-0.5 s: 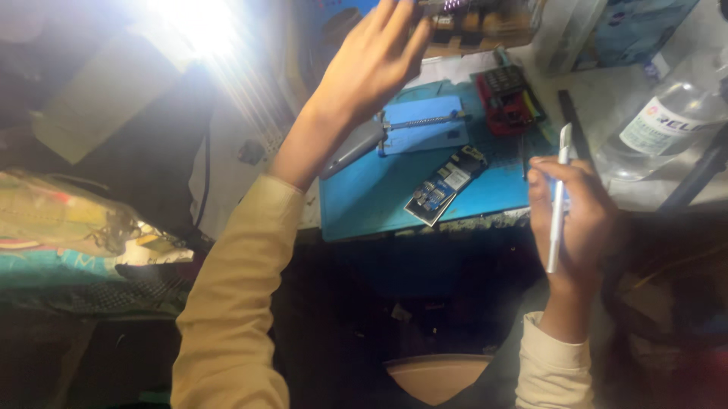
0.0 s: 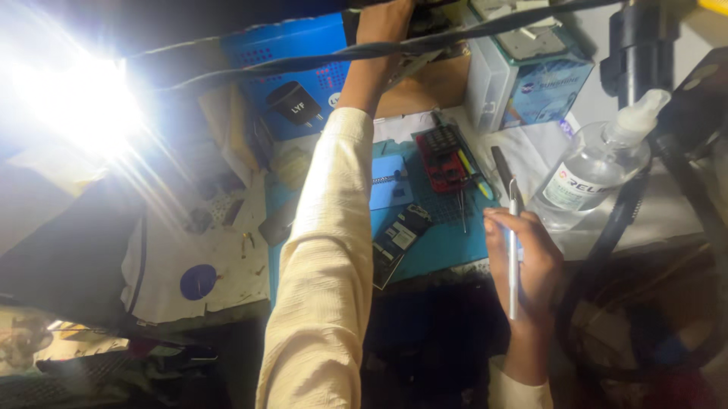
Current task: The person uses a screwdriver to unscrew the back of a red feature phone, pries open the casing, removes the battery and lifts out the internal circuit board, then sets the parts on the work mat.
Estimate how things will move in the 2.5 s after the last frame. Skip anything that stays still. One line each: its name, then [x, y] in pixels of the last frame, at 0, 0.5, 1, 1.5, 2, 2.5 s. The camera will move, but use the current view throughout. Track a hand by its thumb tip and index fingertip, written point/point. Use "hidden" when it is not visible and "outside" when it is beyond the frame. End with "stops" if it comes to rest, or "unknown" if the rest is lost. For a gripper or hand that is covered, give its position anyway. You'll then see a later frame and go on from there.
silver craft knife: [513, 249] [517, 252] [511, 246] [516, 237] [378, 148] [381, 124]
small purple screwdriver: hidden hidden [381, 154] [374, 145] [361, 151] [361, 151]
right hand: [487, 224]/[493, 216] [494, 224]/[494, 213] [490, 223]/[504, 208] [477, 218]/[483, 208] [398, 145]/[397, 140] [428, 149]/[425, 141]

